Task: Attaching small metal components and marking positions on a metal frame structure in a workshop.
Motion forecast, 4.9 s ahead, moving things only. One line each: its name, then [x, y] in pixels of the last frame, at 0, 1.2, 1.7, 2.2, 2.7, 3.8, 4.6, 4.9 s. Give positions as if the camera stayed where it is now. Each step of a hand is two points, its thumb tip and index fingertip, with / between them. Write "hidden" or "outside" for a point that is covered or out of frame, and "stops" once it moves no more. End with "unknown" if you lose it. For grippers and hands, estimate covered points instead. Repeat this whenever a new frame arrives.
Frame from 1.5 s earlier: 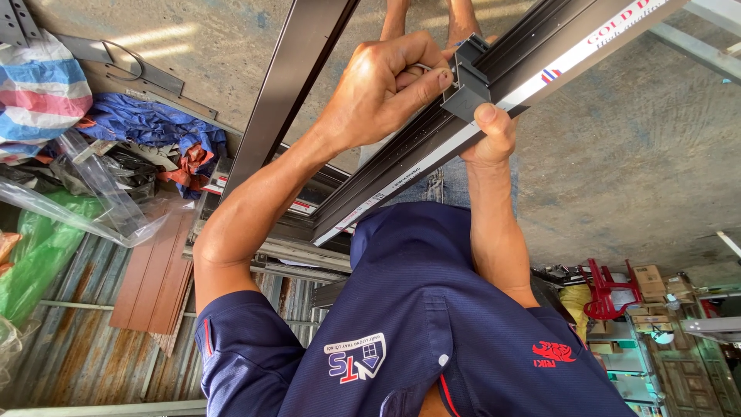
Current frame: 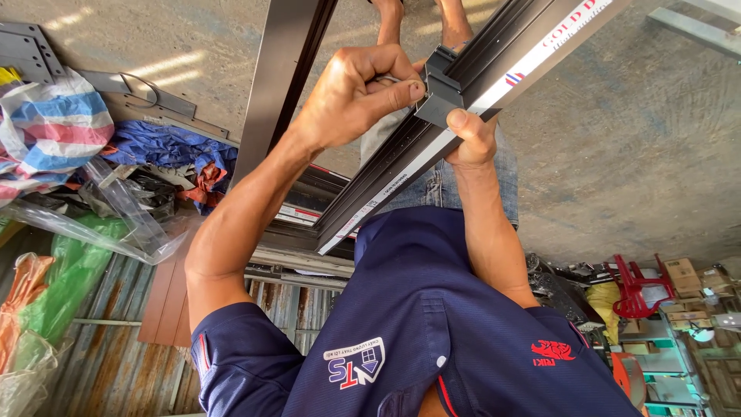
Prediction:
gray aluminum profile block: [439, 90] [447, 91] [449, 91] [454, 91] [458, 85] [453, 88] stops
bent metal wire tool: [391, 79] [393, 79] [405, 82] [406, 82] [393, 69] [372, 68] [370, 72] [364, 67]
left hand: [424, 89]/[408, 98] [429, 89]/[407, 101] [426, 89]/[409, 99] [425, 87]/[412, 95] [420, 81]/[411, 86] [394, 99]/[404, 90] [374, 72]/[385, 79] [378, 73]/[391, 80]
right hand: [451, 116]/[461, 60] [458, 112]/[454, 64] [463, 115]/[459, 72] [467, 116]/[453, 89] [472, 109]/[458, 66] [468, 111]/[451, 63] [468, 113]/[462, 54] [470, 110]/[465, 54]

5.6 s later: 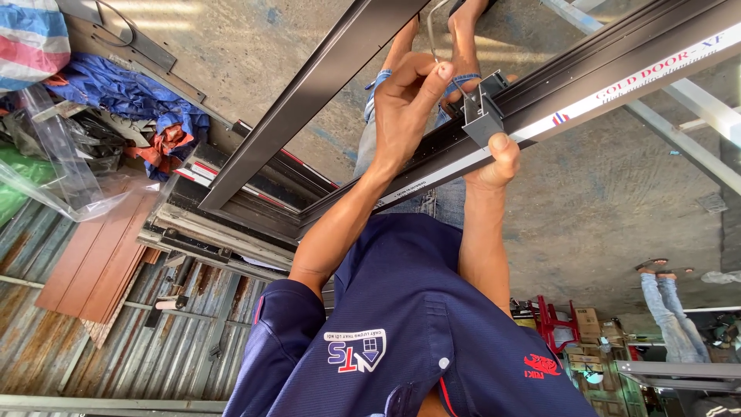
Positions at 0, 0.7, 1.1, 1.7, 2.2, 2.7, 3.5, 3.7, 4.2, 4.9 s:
bent metal wire tool: [435, 53] [432, 23] [449, 81] [447, 75] [443, 72] stops
left hand: [447, 70]/[449, 75] [447, 78]/[455, 67] [459, 79]/[448, 88] stops
right hand: [496, 136]/[505, 80] [493, 137]/[497, 85] [489, 138]/[493, 85] [488, 135]/[480, 86] [488, 134]/[476, 86] [491, 133]/[485, 85] [491, 134]/[497, 80] stops

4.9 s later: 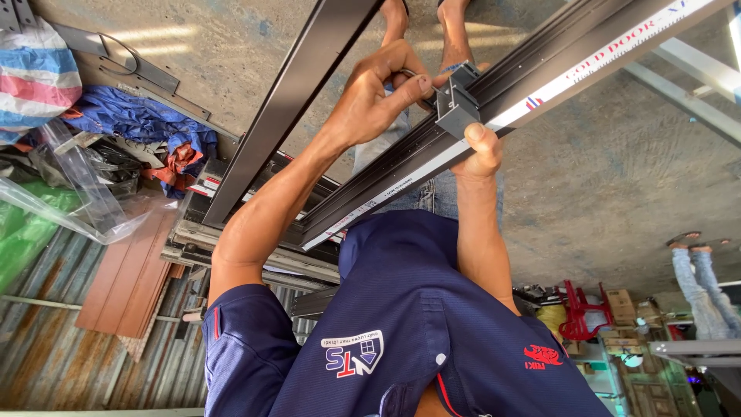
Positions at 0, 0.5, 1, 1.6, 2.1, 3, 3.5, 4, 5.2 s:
gray aluminum profile block: [456, 103] [455, 104] [456, 102] [456, 105] [456, 106] [456, 107] [450, 108] [459, 107] [414, 120]
bent metal wire tool: [405, 72] [409, 76] [406, 73] [413, 77] [406, 67] [406, 69] [383, 58] [411, 96] hidden
left hand: [430, 79]/[421, 90] [427, 79]/[418, 90] [428, 78]/[416, 88] [430, 81]/[420, 91] [419, 74]/[412, 85] [392, 17]/[396, 51] [383, 69]/[368, 49] [386, 64]/[392, 57] [398, 121]/[402, 111]
right hand: [470, 127]/[464, 78] [464, 128]/[463, 76] [463, 129]/[461, 78] [468, 127]/[462, 81] [468, 130]/[469, 76] [471, 131]/[474, 77] [464, 131]/[468, 77] [472, 132]/[469, 76] [643, 134]/[666, 124]

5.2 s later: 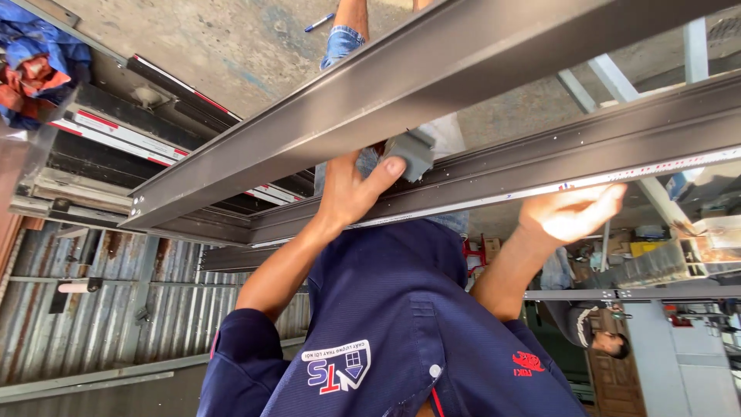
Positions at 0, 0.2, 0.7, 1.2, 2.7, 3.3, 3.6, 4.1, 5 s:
gray aluminum profile block: [410, 154] [377, 186] [387, 216] [387, 211] outside [237, 313] [246, 324] stops
bent metal wire tool: hidden hidden [345, 191] [342, 187] [411, 295] [458, 354] [462, 344] [431, 306] hidden
left hand: [397, 159]/[393, 135] [371, 205]/[362, 175] [398, 244]/[368, 196] [401, 241]/[366, 194] [387, 403]/[379, 370] [260, 270]/[249, 246] [244, 273]/[240, 240] [331, 202]/[334, 194] [348, 233]/[348, 227]
right hand: [593, 191]/[617, 193] [656, 217]/[640, 214] [650, 160]/[645, 152] [436, 217]/[453, 183] [424, 316]/[416, 301] [454, 356]/[455, 348] [454, 345]/[455, 335] [427, 301]/[427, 297] [347, 153]/[350, 146]

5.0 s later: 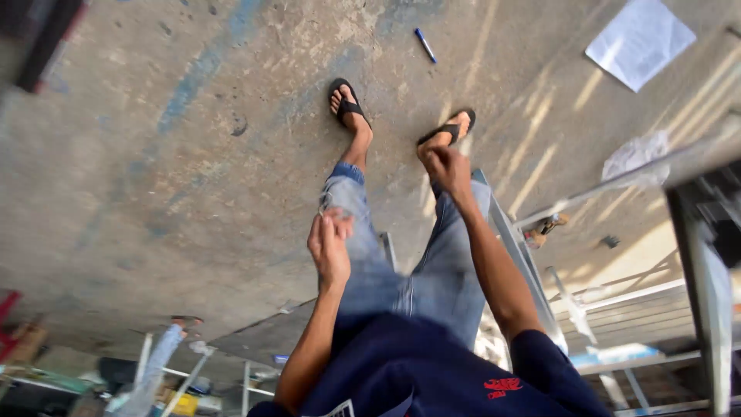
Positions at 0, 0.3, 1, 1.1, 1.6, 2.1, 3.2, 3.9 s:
bent metal wire tool: hidden hidden [366, 185] [372, 192] [464, 327] outside outside outside
blue and white marker pen: [425, 45] [425, 45] [426, 163] [440, 206] [452, 358] outside outside outside
left hand: [328, 218]/[343, 212] [346, 184]/[356, 191] [356, 206]/[361, 215] [356, 216]/[356, 230] [446, 374]/[428, 369] outside/[509, 408] outside outside
right hand: [429, 151]/[429, 149] [436, 69]/[439, 66] [415, 164]/[415, 168] [424, 203]/[417, 204] [456, 356]/[448, 347] outside outside outside

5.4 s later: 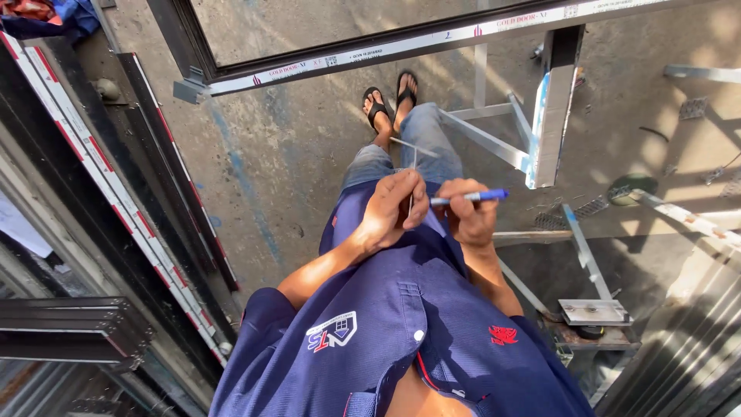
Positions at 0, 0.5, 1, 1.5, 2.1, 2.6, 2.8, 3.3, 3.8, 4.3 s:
bent metal wire tool: [415, 154] [226, 46] [294, 11] [297, 27] [301, 24] stops
blue and white marker pen: [469, 198] [616, 23] outside outside outside [471, 3] stops
left hand: [414, 171]/[419, 195] [280, 63]/[301, 81] [315, 33]/[329, 52] [315, 31]/[330, 53] [318, 24]/[331, 46] stops
right hand: [454, 193]/[444, 195] [584, 26]/[585, 31] [461, 0]/[469, 5] [431, 12]/[444, 9] [438, 16]/[448, 10] [444, 15]/[454, 13] stops

